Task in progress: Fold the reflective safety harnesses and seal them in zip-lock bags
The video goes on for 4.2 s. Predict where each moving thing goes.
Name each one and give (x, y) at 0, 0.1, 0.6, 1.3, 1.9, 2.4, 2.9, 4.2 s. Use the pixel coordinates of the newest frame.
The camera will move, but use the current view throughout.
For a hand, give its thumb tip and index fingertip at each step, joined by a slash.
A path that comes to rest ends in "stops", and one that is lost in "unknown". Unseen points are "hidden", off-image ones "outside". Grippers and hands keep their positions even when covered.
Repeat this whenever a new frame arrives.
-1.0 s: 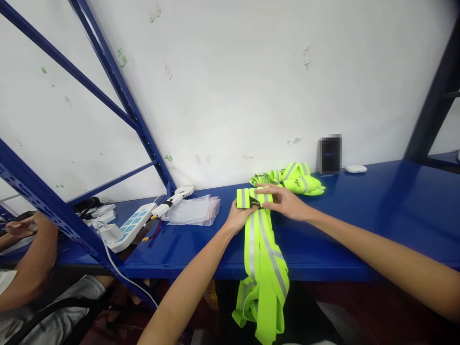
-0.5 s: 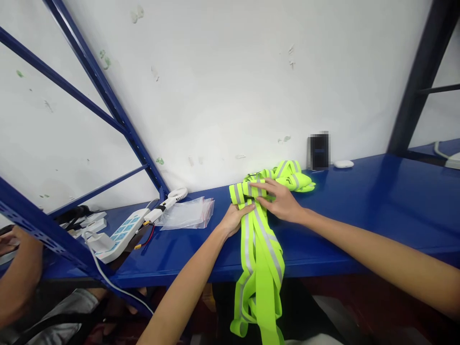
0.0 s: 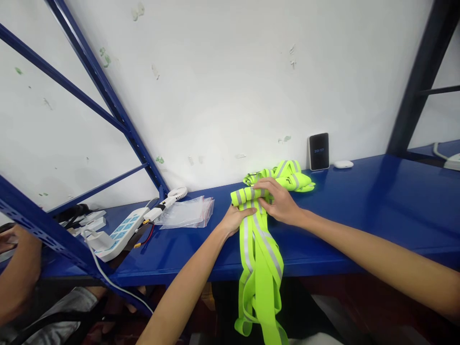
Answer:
neon yellow reflective harness: (259, 249) (259, 250) (254, 248) (253, 247) (262, 246) (249, 240) (246, 237) (253, 247)
left hand: (259, 210)/(255, 200) (259, 210)/(255, 201) (240, 193)/(250, 188) (259, 213)/(257, 201) (254, 204)/(240, 176) (231, 186)/(231, 161) (226, 186)/(221, 162) (253, 197)/(249, 174)
right hand: (263, 197)/(252, 189) (263, 198)/(252, 191) (263, 196)/(250, 194) (263, 185)/(259, 183) (259, 184)/(267, 188) (261, 222)/(256, 199) (274, 233)/(292, 239) (249, 193)/(251, 193)

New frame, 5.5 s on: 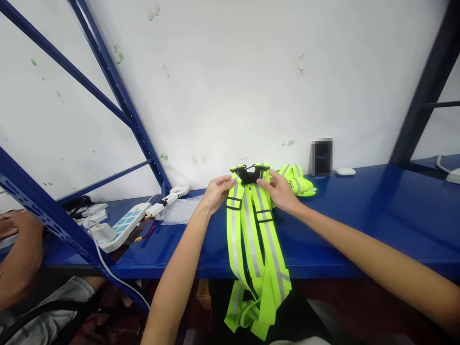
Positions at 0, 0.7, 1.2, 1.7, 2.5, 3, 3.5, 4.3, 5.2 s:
neon yellow reflective harness: (255, 241) (264, 243) (263, 248) (260, 248) (263, 248) (263, 248) (263, 248) (257, 245) (255, 237)
left hand: (237, 182)/(238, 181) (245, 187)/(240, 174) (241, 184)/(241, 186) (250, 197)/(247, 190) (250, 195)/(246, 187) (246, 190)/(248, 188) (243, 191)/(244, 186) unknown
right hand: (257, 179)/(261, 179) (267, 168)/(252, 179) (252, 195)/(247, 185) (261, 191)/(255, 185) (253, 192)/(252, 191) (255, 185)/(249, 182) unknown

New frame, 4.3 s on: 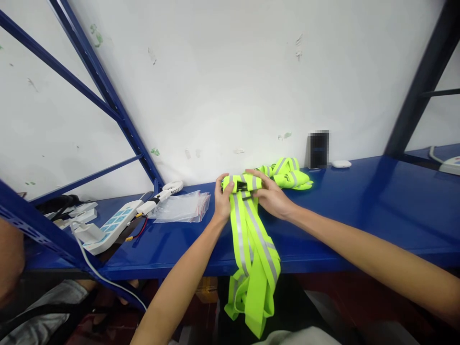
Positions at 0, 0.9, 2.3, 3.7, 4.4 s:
neon yellow reflective harness: (252, 241) (250, 234) (243, 221) (245, 196) (249, 185)
right hand: (254, 194)/(245, 172) (251, 190)/(244, 177) (250, 188)/(248, 163) (253, 185)/(252, 158) (252, 184)/(254, 167)

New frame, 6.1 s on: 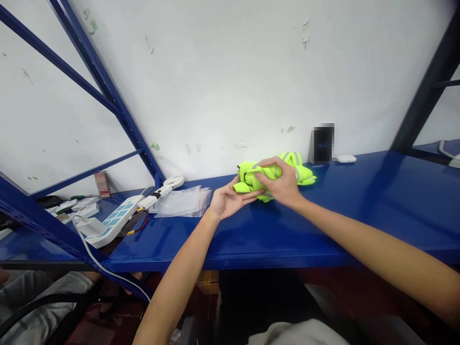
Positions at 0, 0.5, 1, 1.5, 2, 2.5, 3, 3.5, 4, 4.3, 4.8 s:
neon yellow reflective harness: (256, 179) (257, 181) (251, 187) (249, 196) (244, 229) (242, 225) (243, 211) (244, 203) stops
clear zip-lock bag: hidden hidden hidden hidden (190, 201) (189, 183) (215, 210) (206, 196) (205, 207) (206, 215) (207, 216)
left hand: (237, 195)/(249, 172) (252, 188)/(245, 180) (256, 197)/(248, 179) (248, 204)/(242, 188) (196, 196)/(191, 202) (196, 184)/(194, 188) (230, 217)/(230, 224) (230, 212)/(230, 214) (236, 219)/(233, 188) (247, 226)/(236, 190) (253, 224)/(242, 187)
right hand: (258, 173)/(261, 169) (261, 167)/(267, 167) (254, 183)/(250, 172) (248, 194)/(245, 185) (236, 221)/(232, 216) (236, 214)/(234, 212) (241, 196)/(239, 198) (244, 192)/(242, 191) (243, 193)/(240, 191) (241, 197)/(238, 196) (243, 196)/(242, 194)

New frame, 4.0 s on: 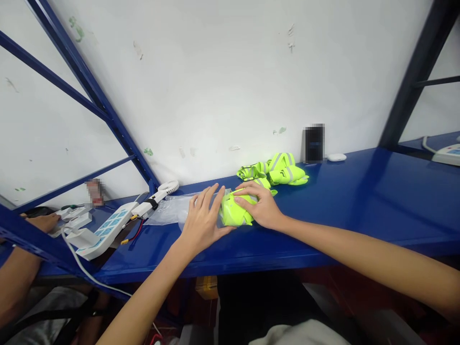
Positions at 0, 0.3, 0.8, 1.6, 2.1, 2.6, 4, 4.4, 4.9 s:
neon yellow reflective harness: (237, 209) (237, 211) (238, 211) (238, 213) (232, 216) (233, 215) (243, 253) (240, 247) (238, 240)
clear zip-lock bag: (200, 213) (200, 221) (202, 222) (204, 224) (201, 222) (205, 220) (244, 256) (241, 250) (238, 241)
left hand: (232, 223)/(227, 192) (242, 230)/(230, 193) (249, 227)/(237, 191) (248, 230)/(239, 191) (241, 230)/(235, 192) (245, 228)/(240, 188) (232, 215)/(228, 216) (238, 208)/(234, 202) (237, 200)/(236, 207)
right hand: (237, 197)/(234, 195) (235, 201)/(232, 200) (237, 200)/(236, 198) (239, 216)/(235, 206) (240, 212)/(230, 205) (237, 213)/(236, 205) (239, 218)/(241, 218) (239, 210)/(242, 217) (238, 209)/(242, 210)

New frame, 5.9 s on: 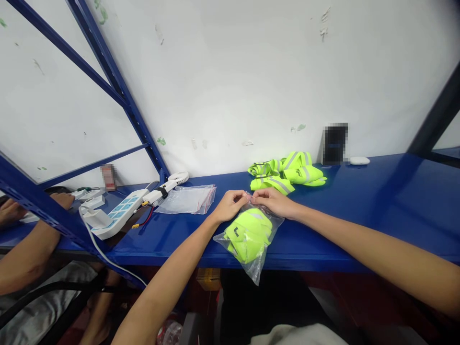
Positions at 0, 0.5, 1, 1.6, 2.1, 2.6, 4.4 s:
neon yellow reflective harness: (249, 235) (249, 237) (249, 234) (240, 225) (205, 174) stops
clear zip-lock bag: (249, 237) (250, 240) (250, 236) (242, 224) (208, 174) stops
neon yellow reflective harness: (272, 185) (272, 185) (272, 185) (272, 185) (272, 185) (266, 202) (270, 246)
left hand: (252, 196)/(250, 205) (253, 202)/(252, 210) (253, 203)/(249, 210) (247, 191)/(251, 199) (250, 196)/(251, 203) (249, 192)/(252, 187) (241, 183)/(243, 174)
right hand: (251, 201)/(255, 206) (253, 203)/(259, 210) (276, 218)/(284, 224) (263, 182)/(267, 195) (240, 157)/(241, 162) (267, 201)/(250, 189) (265, 180)/(263, 172)

